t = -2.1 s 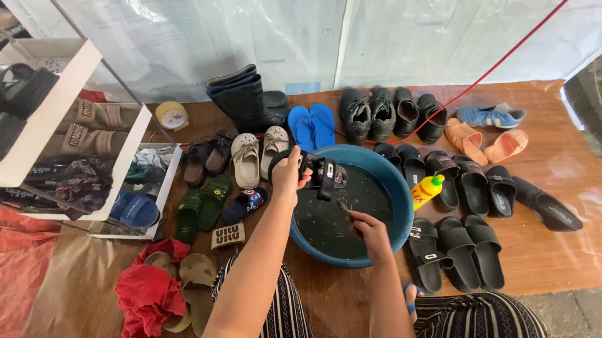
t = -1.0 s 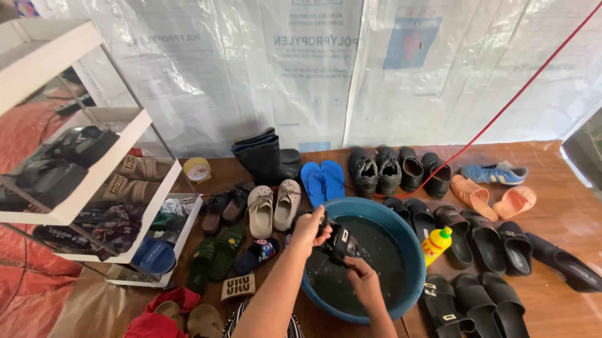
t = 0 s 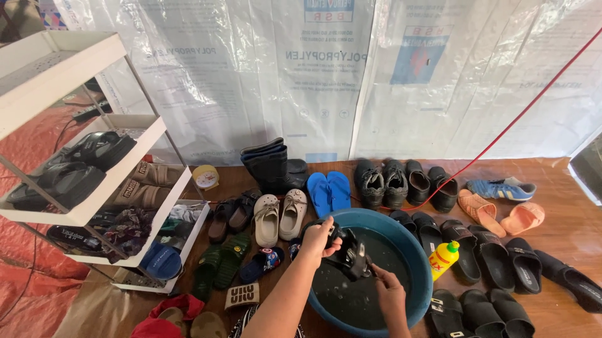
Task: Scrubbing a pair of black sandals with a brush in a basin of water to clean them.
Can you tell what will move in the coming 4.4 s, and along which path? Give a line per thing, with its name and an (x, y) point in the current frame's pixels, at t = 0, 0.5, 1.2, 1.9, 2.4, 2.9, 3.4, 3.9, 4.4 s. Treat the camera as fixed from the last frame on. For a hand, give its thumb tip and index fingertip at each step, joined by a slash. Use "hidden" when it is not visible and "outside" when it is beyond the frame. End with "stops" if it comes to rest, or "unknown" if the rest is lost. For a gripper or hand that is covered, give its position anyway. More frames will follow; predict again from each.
black buckled sandal: (342, 247) (337, 241) (337, 247) (327, 241) (331, 247) (329, 246) (332, 251) (331, 247) (327, 243)
thin black brush: (371, 267) (366, 266) (350, 277) (361, 271) (371, 292) (368, 265) (357, 268) (353, 276) (350, 275)
left hand: (329, 218)/(335, 231) (323, 213)/(330, 227) (326, 216)/(332, 232) (319, 214)/(323, 227) (322, 216)/(326, 230) (322, 219)/(324, 230) (324, 221)/(327, 236) (318, 219)/(320, 232) (315, 216)/(318, 229)
right hand: (378, 284)/(373, 267) (378, 283)/(374, 272) (357, 289)/(349, 277) (376, 292)/(369, 282) (383, 305)/(377, 298) (380, 284)/(374, 267) (365, 282)/(357, 266) (361, 290)/(356, 276) (356, 290)/(352, 279)

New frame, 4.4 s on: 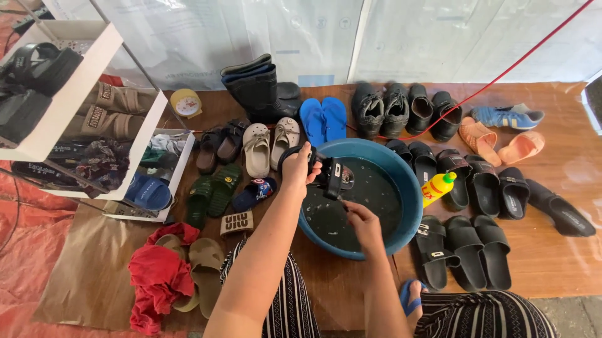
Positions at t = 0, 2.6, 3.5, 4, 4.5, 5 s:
black buckled sandal: (320, 171) (300, 165) (343, 178) (333, 171) (326, 167) (325, 165)
thin black brush: (342, 202) (361, 182) (364, 194) stops
left hand: (306, 143)/(310, 157) (312, 144)/(317, 167) (341, 149)/(340, 162) (320, 144)/(324, 157) (312, 143)/(314, 155) (312, 142)/(313, 152)
right hand: (348, 215)/(345, 205) (374, 176)/(365, 168) (369, 203)/(368, 194) (365, 209)/(364, 201) (367, 213)/(368, 205) (369, 216)/(368, 209)

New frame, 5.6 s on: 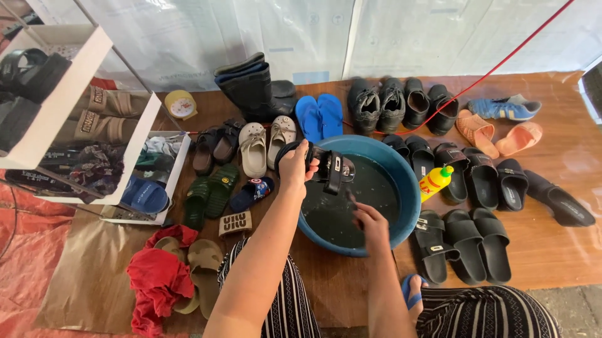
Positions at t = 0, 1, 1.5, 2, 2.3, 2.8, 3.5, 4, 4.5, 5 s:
thin black brush: (353, 201) (335, 200) (334, 201) (337, 201) (360, 201) (361, 194) (356, 191) (357, 196) (353, 198) (362, 206)
right hand: (357, 212)/(356, 205) (341, 209)/(340, 200) (341, 210)/(340, 202) (344, 212)/(343, 203) (373, 219)/(371, 212) (375, 216)/(371, 207) (364, 209)/(361, 198) (363, 211)/(361, 201) (357, 210)/(355, 201) (374, 223)/(371, 217)

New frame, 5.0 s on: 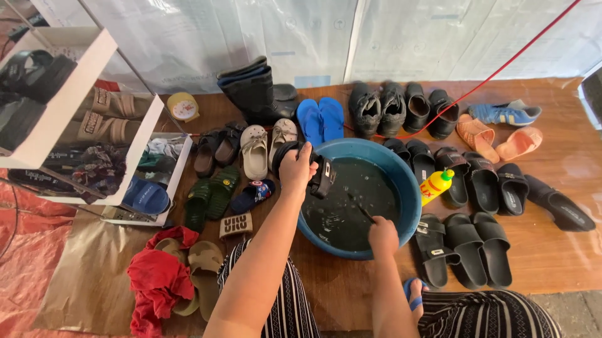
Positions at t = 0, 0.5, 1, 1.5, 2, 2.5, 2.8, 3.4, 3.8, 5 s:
black buckled sandal: (314, 171) (314, 170) (317, 171) (319, 168) (319, 169) (321, 172) (322, 173) (319, 168) (321, 173) (334, 198)
thin black brush: (362, 208) (358, 192) (339, 203) (352, 201) (351, 198) (343, 201) (361, 202) (344, 203) (361, 194) (361, 173)
left hand: (306, 144)/(309, 156) (302, 143)/(310, 157) (302, 142)/(309, 155) (304, 142)/(308, 155) (303, 143)/(307, 155) (306, 143)/(309, 156) (306, 142)/(309, 155) (304, 141)/(308, 153) (303, 142)/(307, 155) (337, 190)/(341, 187)
right hand: (374, 226)/(371, 220) (373, 215)/(367, 207) (344, 213)/(341, 204) (355, 214)/(355, 206) (353, 213)/(353, 204) (346, 212)/(346, 205) (361, 215)/(361, 207) (347, 215)/(346, 206) (364, 214)/(365, 206) (350, 197)/(354, 181)

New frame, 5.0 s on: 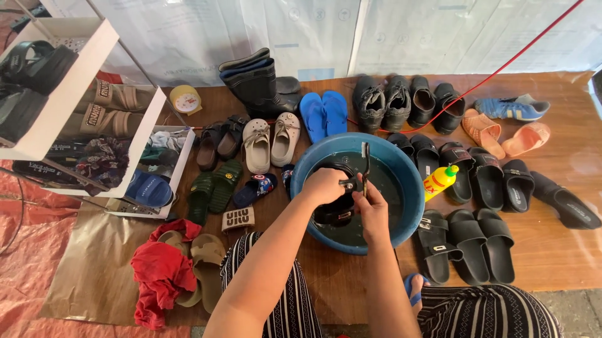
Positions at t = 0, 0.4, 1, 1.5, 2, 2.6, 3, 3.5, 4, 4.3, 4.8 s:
black buckled sandal: (338, 193) (335, 190) (351, 181) (354, 170) (339, 177) (355, 177) (358, 179) (352, 178) (355, 180) stops
thin black brush: (365, 169) (366, 171) (369, 148) (374, 147) (374, 211) (392, 168) (386, 176) (385, 176) (383, 174) (389, 172) (393, 180)
left hand: (341, 186)/(345, 183) (341, 187)/(348, 183) (338, 172)/(333, 159) (353, 159)/(351, 164) (349, 171)/(342, 174) (361, 185)/(356, 183) (363, 184)/(358, 186) (361, 182)/(354, 183) (368, 189)/(360, 190) stops
right hand: (353, 193)/(358, 176) (353, 193)/(354, 184) (360, 177)/(364, 181) (370, 172)/(373, 172) (384, 216)/(385, 219) (418, 164)/(414, 165) (410, 181)/(411, 182) (411, 174)/(411, 174) (404, 169)/(405, 170) (408, 168)/(410, 168) (417, 174)/(416, 179)

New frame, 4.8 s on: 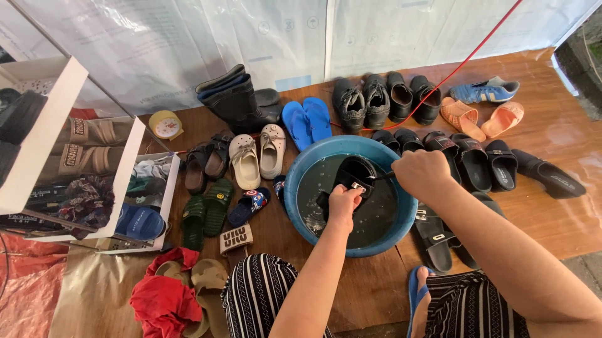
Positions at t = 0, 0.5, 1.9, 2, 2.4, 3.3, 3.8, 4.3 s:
black buckled sandal: (351, 182) (347, 182) (351, 180) (352, 181) (364, 186) (359, 186) (341, 179) (342, 179)
thin black brush: (384, 176) (384, 175) (382, 158) (385, 157) (386, 164) (379, 163) (367, 167) (368, 169)
left hand: (363, 188)/(356, 190) (354, 183)/(345, 184) (359, 186)/(358, 187) (362, 189)/(360, 188) (371, 191)/(367, 196) (347, 180)/(348, 189) (326, 172)/(327, 182) (328, 174)/(330, 184)
right hand: (406, 166)/(406, 171) (409, 165)/(410, 171) (405, 160)/(407, 159) (409, 160)/(411, 159) (404, 162)/(413, 164) (397, 166)/(393, 164) (387, 180)/(384, 177) (395, 184)/(388, 178)

